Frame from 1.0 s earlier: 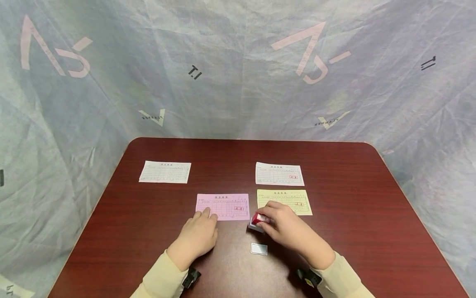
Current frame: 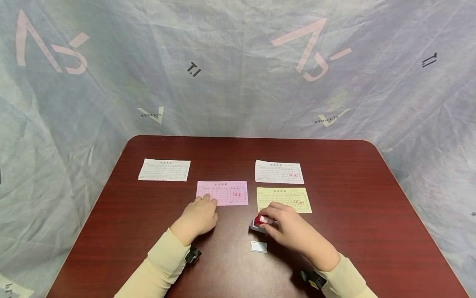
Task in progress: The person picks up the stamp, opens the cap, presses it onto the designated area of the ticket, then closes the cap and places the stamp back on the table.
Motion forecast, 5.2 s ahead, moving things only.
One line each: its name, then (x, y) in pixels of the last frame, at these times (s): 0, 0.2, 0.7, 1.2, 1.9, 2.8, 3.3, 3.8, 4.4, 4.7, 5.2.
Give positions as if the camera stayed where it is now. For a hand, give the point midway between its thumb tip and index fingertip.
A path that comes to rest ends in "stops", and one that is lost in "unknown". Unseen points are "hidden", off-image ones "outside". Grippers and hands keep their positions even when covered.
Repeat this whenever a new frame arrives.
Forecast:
pink paper ticket: (222, 193) (222, 190) (223, 183) (224, 178) (224, 173) stops
left hand: (215, 209) (215, 207) (216, 201) (218, 193) (218, 186) (219, 185) (220, 184) (221, 184) (227, 197) (231, 208) (233, 219)

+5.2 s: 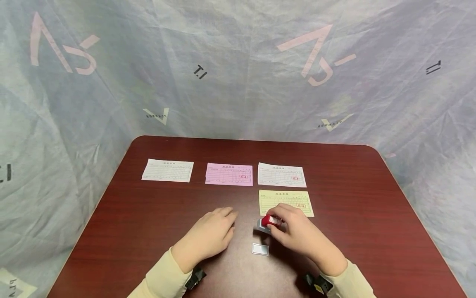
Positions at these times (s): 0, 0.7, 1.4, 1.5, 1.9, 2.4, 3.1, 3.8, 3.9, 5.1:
white paper ticket: (168, 171) (168, 171) (168, 171) (168, 171) (168, 171) (168, 171) (168, 171) (168, 170) (168, 170) (170, 185)
left hand: (236, 221) (230, 220) (216, 209) (214, 207) (204, 199) (190, 192) (171, 188) (160, 183) (159, 182) (159, 203)

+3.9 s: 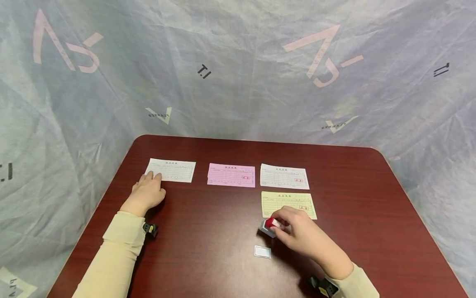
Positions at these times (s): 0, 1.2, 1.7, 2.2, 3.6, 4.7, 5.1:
white paper ticket: (170, 171) (172, 185) (174, 190) (176, 197) (194, 205) (211, 206) (214, 207)
left hand: (161, 182) (160, 203) (162, 210) (166, 216) (183, 224) (197, 224) (201, 224)

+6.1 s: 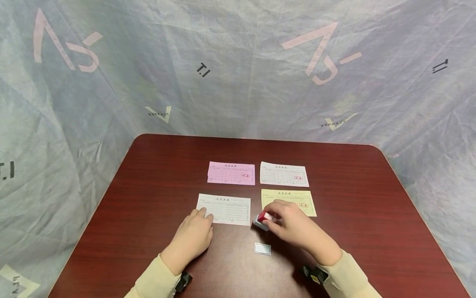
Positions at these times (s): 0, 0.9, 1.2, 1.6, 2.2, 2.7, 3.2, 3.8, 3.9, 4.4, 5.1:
red and grey stamp: (263, 219) (252, 212) (249, 212) stops
left hand: (210, 226) (217, 229) stops
right hand: (264, 221) (251, 213) (248, 213) stops

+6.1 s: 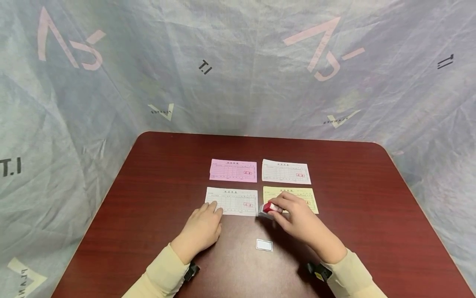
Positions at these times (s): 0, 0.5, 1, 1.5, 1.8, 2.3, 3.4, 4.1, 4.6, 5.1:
red and grey stamp: (269, 209) (270, 210) (272, 210) (273, 210) (273, 210) (273, 211) (274, 221) (276, 228) stops
left hand: (220, 219) (219, 214) (221, 213) (220, 213) (220, 213) (224, 209) (251, 237) (262, 248) (263, 249) (257, 243)
right hand: (270, 210) (272, 211) (273, 211) (274, 211) (274, 212) (275, 212) (276, 223) (275, 229) stops

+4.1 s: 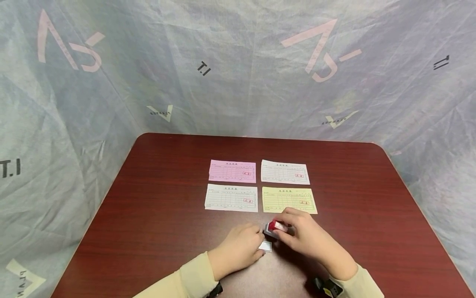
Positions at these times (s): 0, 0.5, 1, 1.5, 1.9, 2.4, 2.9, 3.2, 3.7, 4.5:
small white stamp cap: (265, 246) (266, 247) (260, 240) (258, 232) (258, 230) (258, 228) (256, 225) stops
left hand: (261, 249) (262, 249) (256, 243) (260, 233) (260, 232) (261, 228) stops

